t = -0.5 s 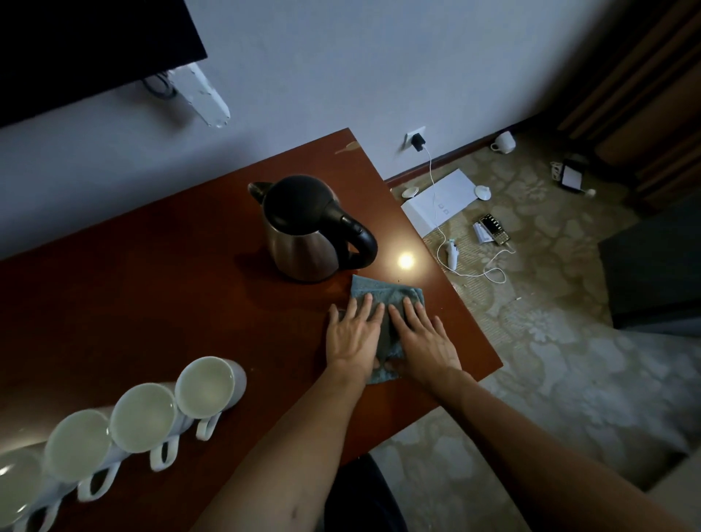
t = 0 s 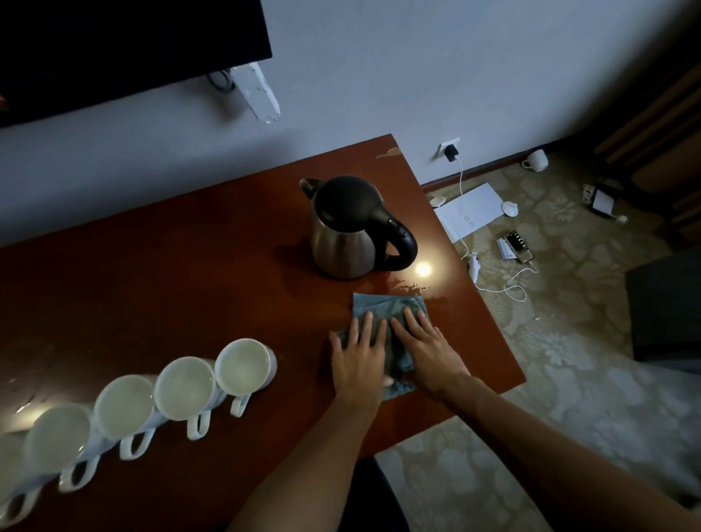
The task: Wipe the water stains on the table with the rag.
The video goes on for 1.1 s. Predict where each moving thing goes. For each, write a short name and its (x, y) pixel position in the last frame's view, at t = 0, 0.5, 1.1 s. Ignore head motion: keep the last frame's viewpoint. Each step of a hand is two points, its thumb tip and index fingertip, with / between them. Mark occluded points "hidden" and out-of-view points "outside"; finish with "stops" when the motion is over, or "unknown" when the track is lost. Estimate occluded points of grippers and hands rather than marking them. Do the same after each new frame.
blue rag: (388, 343) (372, 348) (397, 341)
left hand: (393, 375)/(379, 315) (383, 375)/(361, 314) (403, 373)/(389, 310)
right hand: (396, 375)/(392, 312) (384, 373)/(373, 308) (408, 369)/(401, 304)

